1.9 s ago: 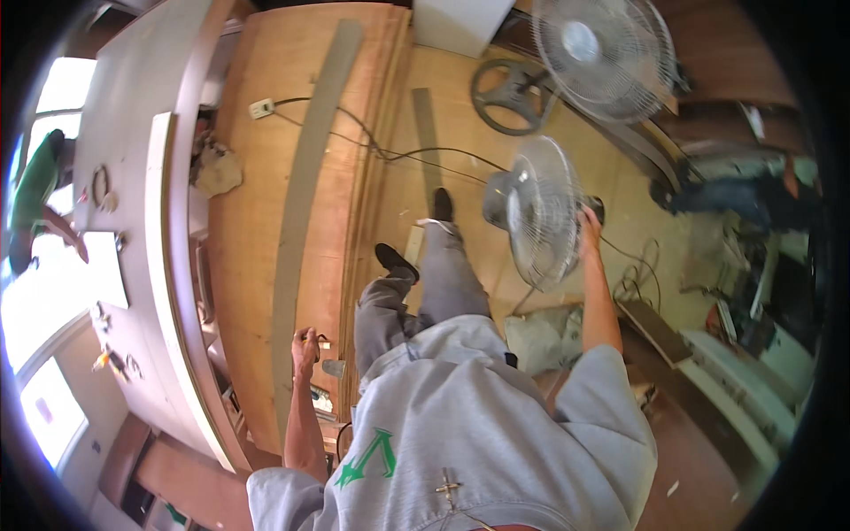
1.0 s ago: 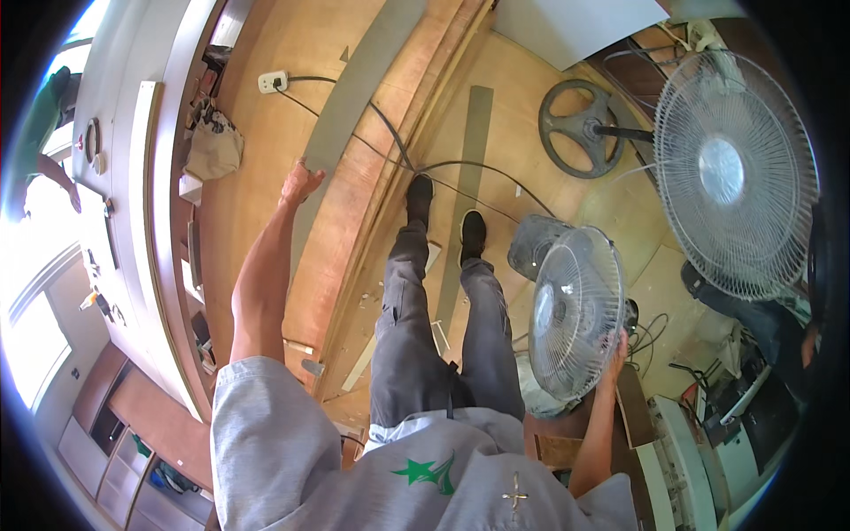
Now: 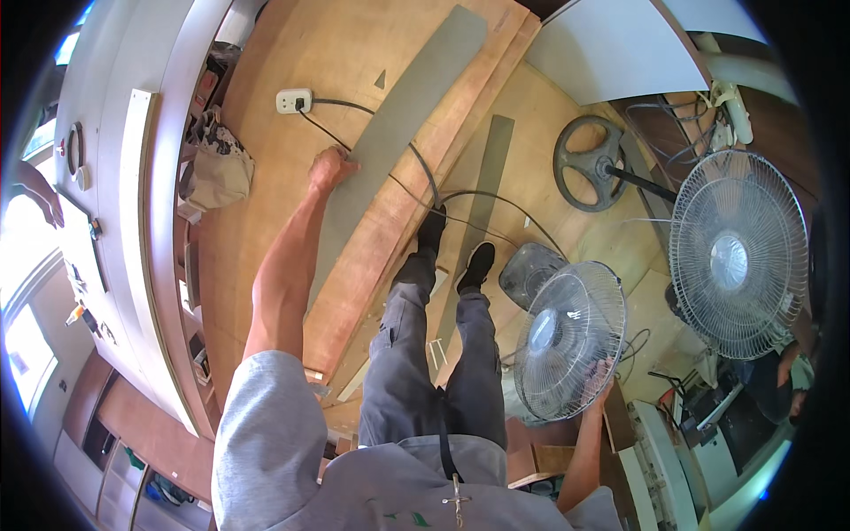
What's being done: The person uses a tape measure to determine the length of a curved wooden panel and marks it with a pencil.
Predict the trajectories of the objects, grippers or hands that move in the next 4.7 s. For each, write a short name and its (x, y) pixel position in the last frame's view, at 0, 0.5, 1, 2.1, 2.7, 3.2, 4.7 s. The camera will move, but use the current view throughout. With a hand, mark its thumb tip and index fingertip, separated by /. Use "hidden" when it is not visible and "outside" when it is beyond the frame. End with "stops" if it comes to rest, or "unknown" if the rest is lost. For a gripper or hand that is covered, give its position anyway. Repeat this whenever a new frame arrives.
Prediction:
small table fan: (568, 336) (568, 340) (565, 332) (640, 342) (651, 315) (657, 308) (612, 355)
long grey laminate strip: (364, 170) (299, 176) (290, 224) stops
yellow and black tape measure: (340, 157) (267, 155) (355, 176) (411, 251) (363, 336) (355, 354) (363, 371)
left hand: (356, 168)/(344, 161) (284, 159)/(276, 154) (368, 144)/(365, 155) (439, 237)/(435, 233) (380, 317)/(374, 313) (370, 334)/(363, 329) (358, 361)/(361, 354)
right hand: (601, 364)/(606, 359) (602, 366)/(602, 364) (602, 362)/(601, 360) (637, 353)/(638, 350) (661, 312)/(661, 307) (679, 311)/(682, 304) (363, 218)/(365, 205)

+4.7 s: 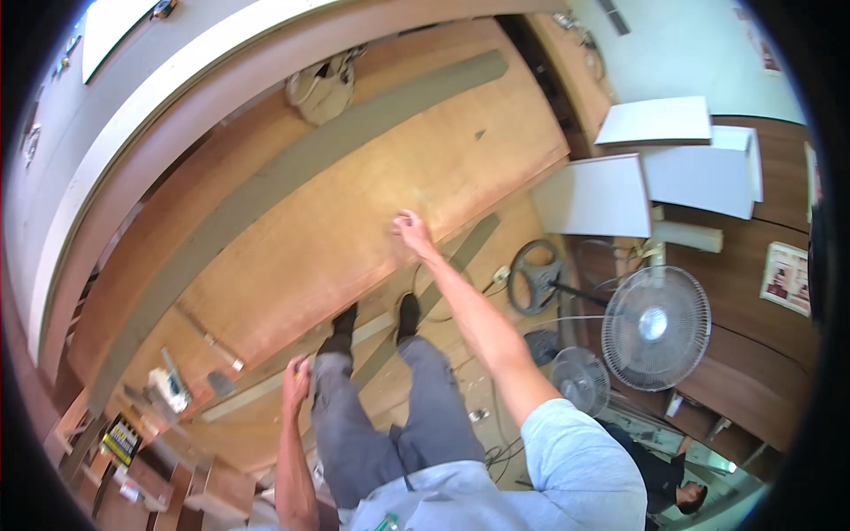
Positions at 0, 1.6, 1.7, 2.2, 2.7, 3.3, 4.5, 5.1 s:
yellow and black tape measure: (304, 378) (325, 399) (328, 393) (275, 444) (253, 449) (235, 415) (230, 458) (215, 457)
dark grey rectangular block: (161, 401) (161, 401) (161, 401) (161, 401) (161, 401) (161, 401) (114, 390) (92, 399)
left hand: (305, 363)/(306, 359) (329, 389)/(325, 385) (329, 387)/(328, 381) (272, 439)/(272, 432) (246, 446)/(246, 435) (178, 444)/(174, 441) (116, 407)/(107, 395) (130, 412)/(120, 403)
right hand: (392, 220)/(394, 212) (403, 269)/(402, 261) (388, 336)/(384, 325) (287, 462)/(274, 442) (258, 465)/(249, 442) (228, 421)/(238, 406) (222, 458)/(234, 449) (210, 459)/(217, 449)

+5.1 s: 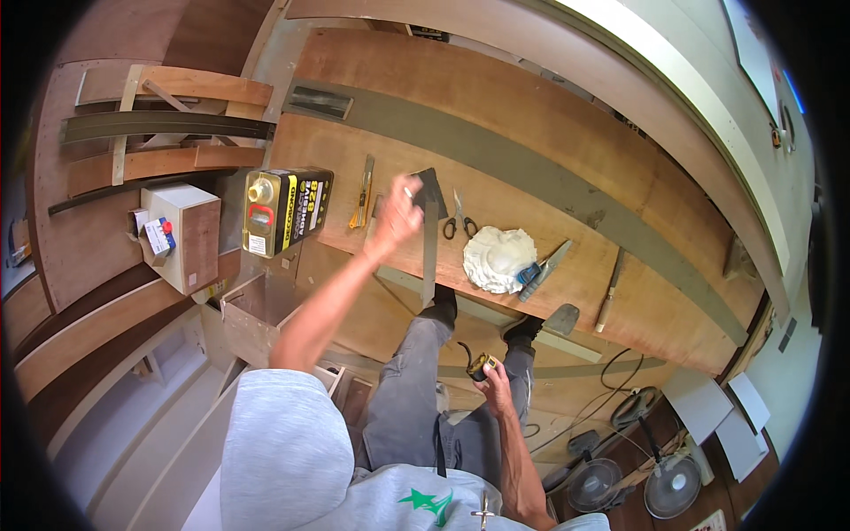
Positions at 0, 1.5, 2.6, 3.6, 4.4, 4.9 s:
yellow and black tape measure: (483, 366) (601, 431) (635, 413) (704, 402) (697, 373) (698, 368)
left hand: (414, 210)/(417, 184) (441, 304)/(433, 282) (630, 400)/(625, 400) (587, 287)/(584, 287) (529, 237)/(527, 237) (529, 237)/(524, 236)
right hand: (487, 369)/(487, 358) (589, 430)/(586, 424) (637, 411)/(635, 404) (695, 392)/(693, 391) (689, 366)/(687, 364) (690, 361)/(689, 360)

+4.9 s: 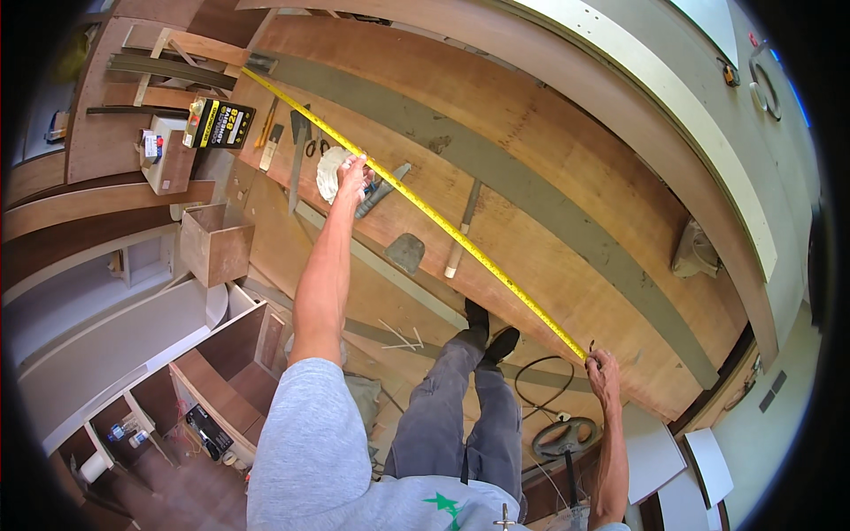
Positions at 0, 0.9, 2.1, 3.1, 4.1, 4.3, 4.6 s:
yellow and black tape measure: (592, 362) (592, 351) (589, 347) (610, 286) (642, 308) (682, 351) (691, 361)
left hand: (363, 155)/(363, 156) (362, 153)/(360, 156) (368, 148)/(364, 151) (494, 229)/(490, 222) (568, 239)/(567, 235) (564, 236)/(562, 232) (557, 229)/(556, 226)
right hand: (593, 360)/(593, 359) (591, 350)/(591, 349) (592, 345)/(592, 345) (608, 282)/(607, 282) (641, 308)/(642, 301) (675, 347)/(677, 342) (684, 355)/(687, 352)

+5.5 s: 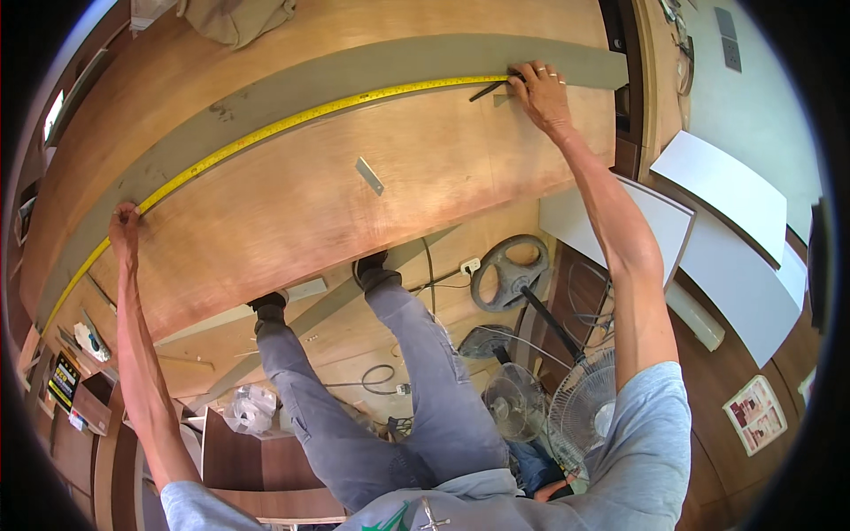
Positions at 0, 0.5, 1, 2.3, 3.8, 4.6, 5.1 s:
right hand: (513, 79)/(518, 68) (520, 98)/(518, 68) (543, 83)/(553, 54) (483, 84)/(483, 82) stops

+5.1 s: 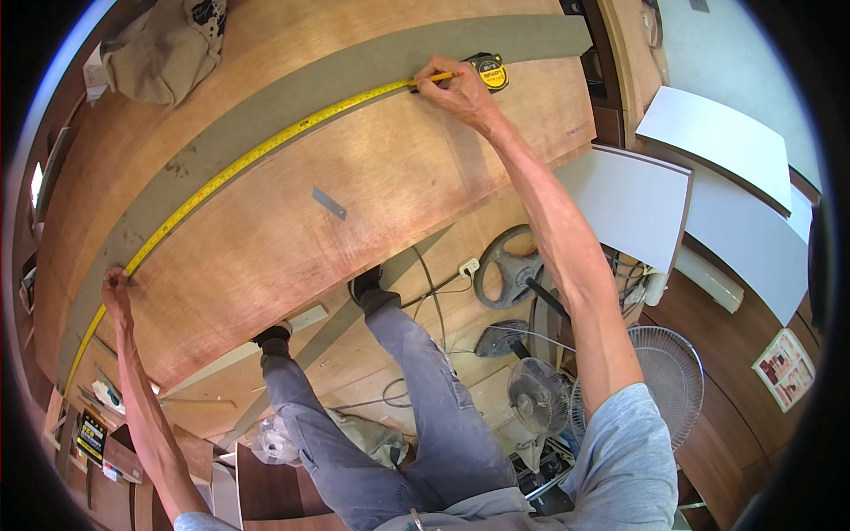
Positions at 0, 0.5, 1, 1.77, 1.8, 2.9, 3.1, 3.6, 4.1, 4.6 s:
yellow and black tape measure: (487, 73) (489, 67) (444, 65) (467, 84) (472, 85) (439, 146) (452, 144) (468, 139) (461, 131) (464, 113)
yellow pencil: (438, 77) (483, 66) (477, 53) (517, 73) (520, 73) (508, 108) (516, 108) (521, 110) (516, 104) (520, 90)
left hand: (120, 274)/(120, 273) (122, 272)/(121, 271) (131, 271)/(130, 269) (116, 309)/(115, 303) (120, 316)/(119, 310) (104, 344)/(103, 343) (106, 338)/(105, 336) (110, 329)/(110, 329) (108, 330)/(108, 330) (109, 318)/(108, 318)
right hand: (423, 83)/(425, 82) (453, 65)/(449, 63) (468, 63)/(468, 51) (493, 72)/(494, 71) (498, 74)/(499, 73) (490, 115)/(487, 109) (496, 116)/(494, 110) (505, 117)/(503, 110) (500, 112)/(498, 106) (500, 95)/(500, 93)

